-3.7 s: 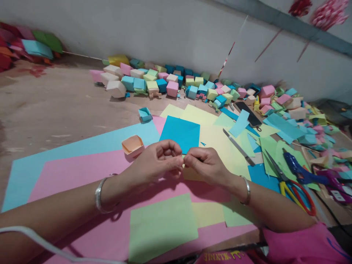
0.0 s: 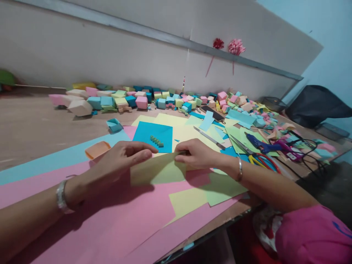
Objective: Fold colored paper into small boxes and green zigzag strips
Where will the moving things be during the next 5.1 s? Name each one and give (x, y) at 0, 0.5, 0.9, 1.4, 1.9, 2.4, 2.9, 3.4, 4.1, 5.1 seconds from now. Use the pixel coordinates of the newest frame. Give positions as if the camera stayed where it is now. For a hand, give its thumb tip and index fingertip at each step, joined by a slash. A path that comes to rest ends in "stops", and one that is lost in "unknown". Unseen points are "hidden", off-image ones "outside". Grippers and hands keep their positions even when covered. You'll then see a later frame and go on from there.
light green paper sheet: (158, 169) (168, 163) (168, 166) (166, 166) (168, 166) (167, 166) (166, 167) (167, 169) (171, 163) (170, 167)
craft knife: (210, 138) (210, 138) (210, 138) (210, 138) (210, 138) (210, 138) (210, 138) (210, 138) (198, 129) (226, 210)
left hand: (156, 154)/(158, 155) (153, 155)/(151, 160) (149, 158)/(154, 164) (151, 167)/(151, 170) (156, 168)/(156, 170) (149, 164)/(158, 167) (150, 165)/(154, 169) (165, 176)/(162, 168) (158, 173)/(158, 175) (151, 177)/(160, 175)
right hand: (178, 159)/(182, 162) (181, 153)/(181, 156) (184, 150)/(185, 158) (181, 159)/(184, 162) (191, 165)/(195, 169) (189, 156)/(186, 158) (184, 161)/(184, 163) (180, 166)/(175, 164) (200, 146)/(198, 147) (218, 164)/(211, 167)

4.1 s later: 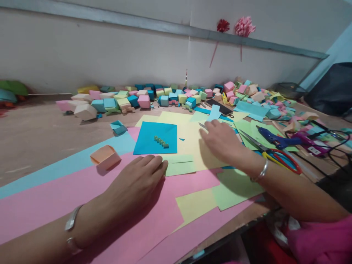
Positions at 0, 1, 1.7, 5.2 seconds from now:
craft knife: (203, 126) (233, 213) (215, 166) (202, 175)
left hand: (162, 176)/(163, 178) (155, 181)/(165, 178) (162, 179)/(171, 173) unknown
right hand: (206, 145)/(203, 146) (226, 165)/(218, 168) (232, 167)/(223, 168) (214, 174)/(204, 175)

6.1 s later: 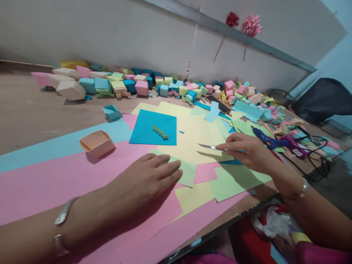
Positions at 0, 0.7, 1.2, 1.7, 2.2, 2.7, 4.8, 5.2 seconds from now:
light green paper sheet: hidden (176, 170) (173, 167) (165, 168) (171, 163) (172, 163) (174, 160) (174, 158)
craft knife: (220, 148) (218, 153) (218, 153) (218, 153) (207, 142) (211, 146) (210, 132) (210, 132)
right hand: (226, 151)/(216, 151) (194, 162)/(199, 164) (188, 164)/(192, 165) (170, 160)/(171, 162) (204, 146)/(207, 153) (203, 133)/(203, 136) (191, 158)/(191, 161) (190, 154)/(191, 158)

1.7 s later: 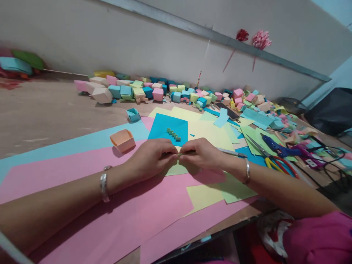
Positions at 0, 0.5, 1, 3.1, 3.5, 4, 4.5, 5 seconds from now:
light green paper sheet: (178, 166) (182, 162) (183, 163) (185, 161) (185, 158) (185, 160) (183, 161) (182, 159)
craft knife: (229, 152) (219, 143) (222, 148) (222, 135) stops
right hand: (183, 159)/(183, 161) (215, 148)/(217, 155) (213, 136)/(213, 139) (202, 158)/(202, 161) (201, 154)/(202, 158) (200, 156)/(201, 160) (196, 155)/(199, 161) (195, 154)/(196, 158)

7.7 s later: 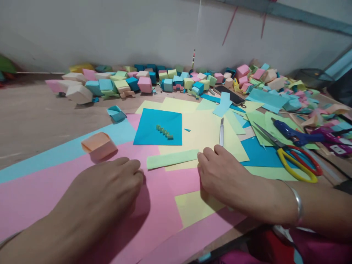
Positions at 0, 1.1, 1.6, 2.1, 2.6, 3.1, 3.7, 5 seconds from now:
light green paper sheet: (173, 159) (177, 162) (177, 163) (179, 167) stops
right hand: (205, 175)/(211, 180) (196, 157)/(197, 164) (191, 164)/(196, 173) (195, 172)/(201, 177) (193, 169)/(201, 174) (192, 169)/(202, 174) (189, 170)/(205, 172) (214, 186)/(213, 192)

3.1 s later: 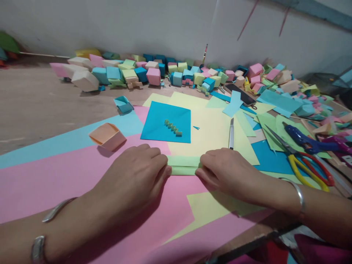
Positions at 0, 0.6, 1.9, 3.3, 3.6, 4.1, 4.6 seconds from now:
light green paper sheet: (183, 165) (184, 166) (183, 166) (176, 160) (178, 170) (184, 170) (186, 171)
left hand: (166, 167)/(155, 181) (166, 168)/(155, 180) (148, 193)/(150, 202) (181, 162)/(180, 169) (173, 160)/(178, 162) (162, 182)/(161, 196) (161, 185)/(159, 198)
right hand: (200, 168)/(210, 174) (197, 169)/(212, 172) (221, 188)/(220, 193) (198, 172)/(197, 172) (201, 164)/(198, 169) (201, 170)/(205, 178) (199, 169)/(209, 170)

